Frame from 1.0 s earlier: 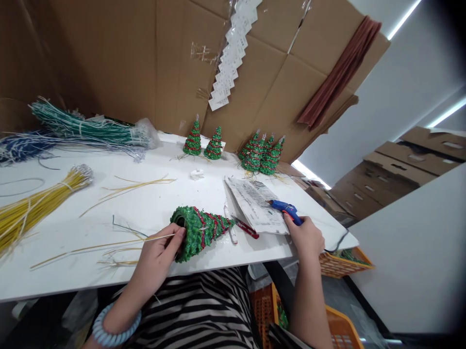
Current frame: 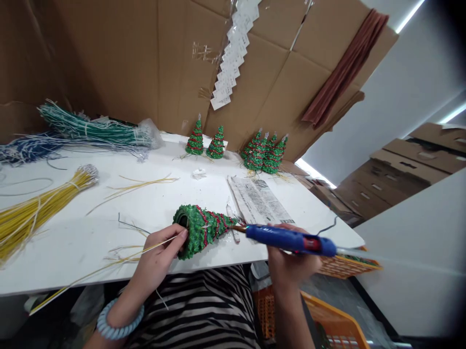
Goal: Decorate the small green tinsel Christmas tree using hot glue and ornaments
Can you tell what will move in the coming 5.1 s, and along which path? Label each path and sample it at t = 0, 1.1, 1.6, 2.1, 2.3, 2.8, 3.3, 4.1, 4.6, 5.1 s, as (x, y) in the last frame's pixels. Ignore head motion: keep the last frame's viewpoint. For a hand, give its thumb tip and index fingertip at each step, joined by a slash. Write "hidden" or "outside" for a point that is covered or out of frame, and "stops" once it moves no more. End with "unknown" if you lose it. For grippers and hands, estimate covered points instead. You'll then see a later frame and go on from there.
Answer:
blue hot glue gun: (290, 240) (256, 245) (256, 245) (285, 221) (287, 206) (279, 216) (286, 219) stops
long yellow and white wire: (103, 268) (107, 264) (107, 264) (107, 265) (108, 264) (107, 257) (106, 253) (109, 258) (110, 253) (116, 249)
left hand: (187, 230)/(184, 247) (187, 232)/(185, 248) (188, 231)/(184, 248) (188, 232)/(184, 248) (187, 230)/(185, 246) (187, 231)/(185, 242) (188, 230)/(183, 245) (196, 231)/(190, 239) stops
right hand: (270, 225)/(280, 229) (254, 228)/(256, 244) (255, 229)/(257, 243) (270, 220)/(283, 220) (280, 214)/(294, 213) (271, 215)/(272, 216) (211, 235)/(209, 218) (212, 235)/(210, 220) (211, 235)/(209, 222) (212, 235)/(205, 225)

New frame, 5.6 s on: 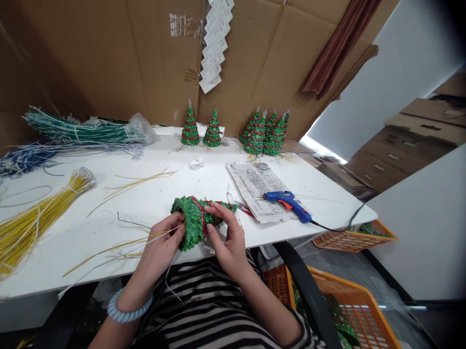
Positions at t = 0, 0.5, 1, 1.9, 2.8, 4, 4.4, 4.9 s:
flat pale wooden stick: (232, 204) (232, 204) (237, 217) (269, 212) (241, 196) (235, 196) stops
long yellow and white wire: (115, 249) (120, 255) (120, 254) (119, 255) (117, 256) (107, 268) (113, 264) (114, 265)
right hand: (210, 226)/(213, 204) (246, 206)/(239, 206) (241, 218)/(238, 221) (242, 209)/(247, 220) (207, 192)/(219, 210) (203, 192)/(215, 212) stops

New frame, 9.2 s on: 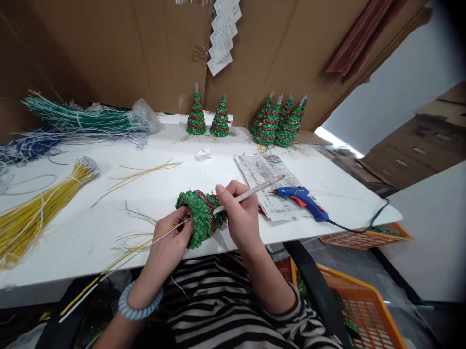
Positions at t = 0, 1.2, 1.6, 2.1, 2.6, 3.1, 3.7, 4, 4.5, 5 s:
long yellow and white wire: (120, 262) (122, 261) (122, 261) (121, 261) (122, 262) (123, 260) (123, 261) (122, 264) (125, 270) (125, 271)

